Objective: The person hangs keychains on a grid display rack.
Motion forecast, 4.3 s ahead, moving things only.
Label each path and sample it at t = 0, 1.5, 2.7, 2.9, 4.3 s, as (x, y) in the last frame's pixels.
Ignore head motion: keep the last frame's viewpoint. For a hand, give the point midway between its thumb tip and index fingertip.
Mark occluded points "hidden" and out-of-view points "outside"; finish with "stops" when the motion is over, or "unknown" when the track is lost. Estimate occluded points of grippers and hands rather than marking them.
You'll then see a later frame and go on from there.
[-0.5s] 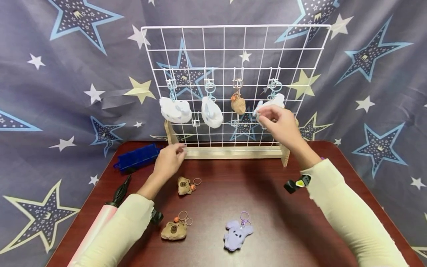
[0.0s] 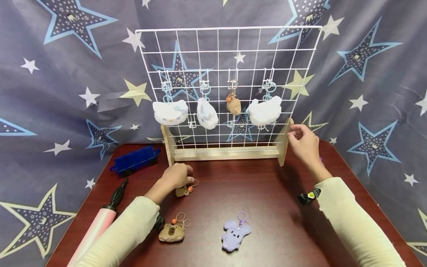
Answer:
brown capybara plush keychain: (183, 191) (182, 193) (190, 171) (192, 164) (193, 145)
left hand: (189, 176) (186, 183) (186, 156) (186, 150) (184, 130)
right hand: (284, 131) (281, 141) stops

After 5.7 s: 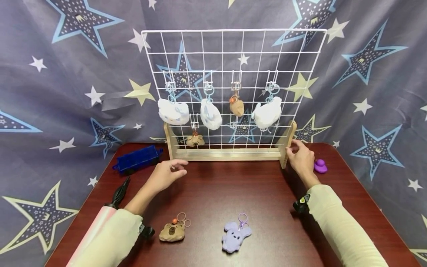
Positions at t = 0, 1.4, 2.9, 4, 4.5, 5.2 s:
brown capybara plush keychain: (172, 232) (172, 232) (186, 216) (224, 177) (233, 162) (236, 148)
left hand: (184, 167) (178, 214) (191, 196) (219, 162) (229, 144) (230, 131)

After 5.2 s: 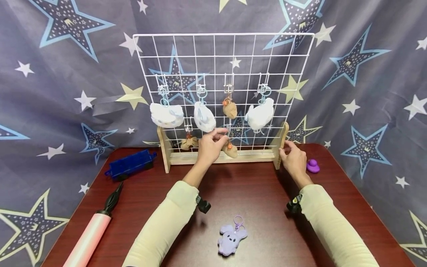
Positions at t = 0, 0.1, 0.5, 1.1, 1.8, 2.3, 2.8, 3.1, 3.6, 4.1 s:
left hand: (224, 133) (223, 133) (223, 131) (216, 141) (222, 168) (233, 199) (236, 220) (236, 220) (233, 221) (231, 220)

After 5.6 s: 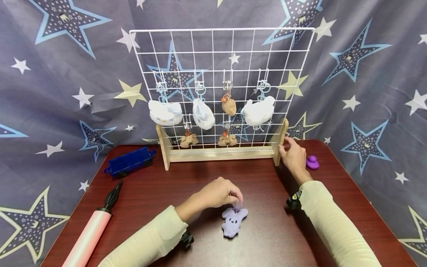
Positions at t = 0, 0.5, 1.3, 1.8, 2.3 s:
purple bunny plush keychain: (234, 222) (245, 199) (255, 165) (262, 150) (263, 146)
left hand: (236, 201) (246, 180) (253, 148) (256, 134) (256, 131)

